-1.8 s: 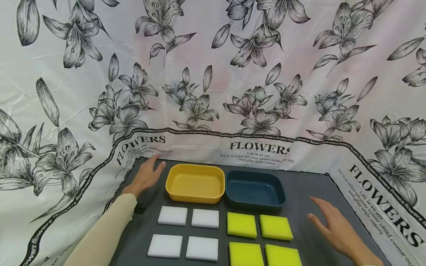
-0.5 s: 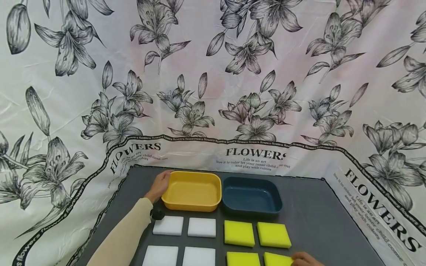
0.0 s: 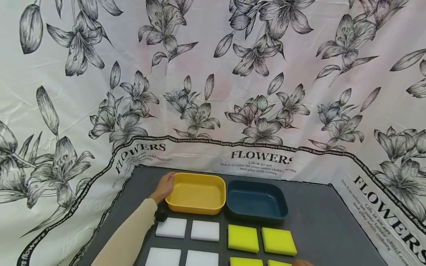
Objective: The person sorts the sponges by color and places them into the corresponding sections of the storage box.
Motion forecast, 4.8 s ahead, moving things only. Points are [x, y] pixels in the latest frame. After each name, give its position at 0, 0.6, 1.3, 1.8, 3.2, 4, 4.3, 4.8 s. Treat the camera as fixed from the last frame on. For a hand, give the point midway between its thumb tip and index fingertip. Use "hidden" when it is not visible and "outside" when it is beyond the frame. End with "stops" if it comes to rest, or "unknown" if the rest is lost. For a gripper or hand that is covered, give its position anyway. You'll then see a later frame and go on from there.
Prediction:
yellow sponge: hidden [289, 247] [253, 196] [229, 182] [189, 190] [185, 194] stops

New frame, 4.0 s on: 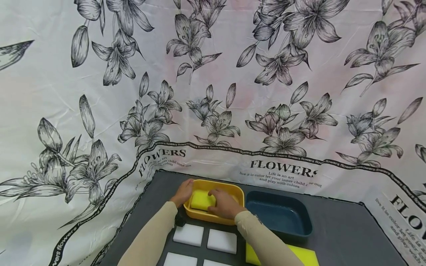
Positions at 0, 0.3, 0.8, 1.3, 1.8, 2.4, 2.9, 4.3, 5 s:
yellow sponge: [306, 256] [306, 256] [306, 256] [306, 256] [306, 256] [306, 256] [306, 256] [316, 252] [307, 227]
right hand: [212, 201] [220, 197] [246, 196] [277, 205] [308, 229] [325, 260] unknown

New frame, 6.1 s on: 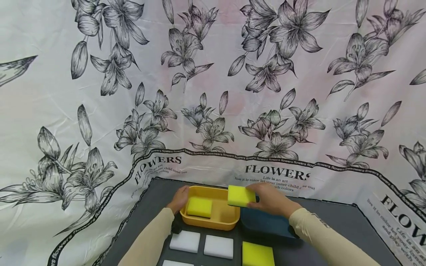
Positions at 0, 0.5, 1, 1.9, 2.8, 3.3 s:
yellow sponge: [241, 197] [222, 197] [210, 197] [202, 201] stops
right hand: [249, 197] [231, 197] [218, 198] [210, 201] [217, 201] [234, 206]

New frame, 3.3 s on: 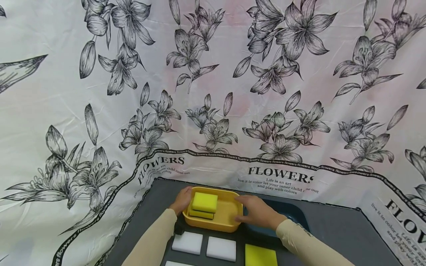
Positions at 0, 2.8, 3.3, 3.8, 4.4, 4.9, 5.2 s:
yellow sponge: hidden hidden hidden outside [273, 228] [260, 210] [251, 204]

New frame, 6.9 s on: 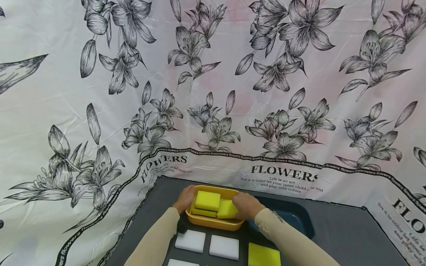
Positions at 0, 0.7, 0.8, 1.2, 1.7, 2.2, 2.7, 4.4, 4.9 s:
right hand: [239, 210] [236, 212] [236, 212] [237, 212] [248, 212] [262, 226] [279, 247] [271, 259] unknown

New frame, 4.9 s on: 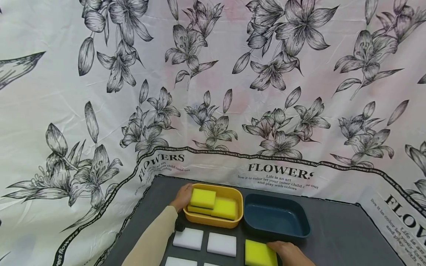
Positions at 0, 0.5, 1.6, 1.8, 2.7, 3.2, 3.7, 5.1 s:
yellow sponge: [262, 254] [263, 255] [262, 221] [258, 215] [241, 202] [237, 202] [235, 200] [225, 203]

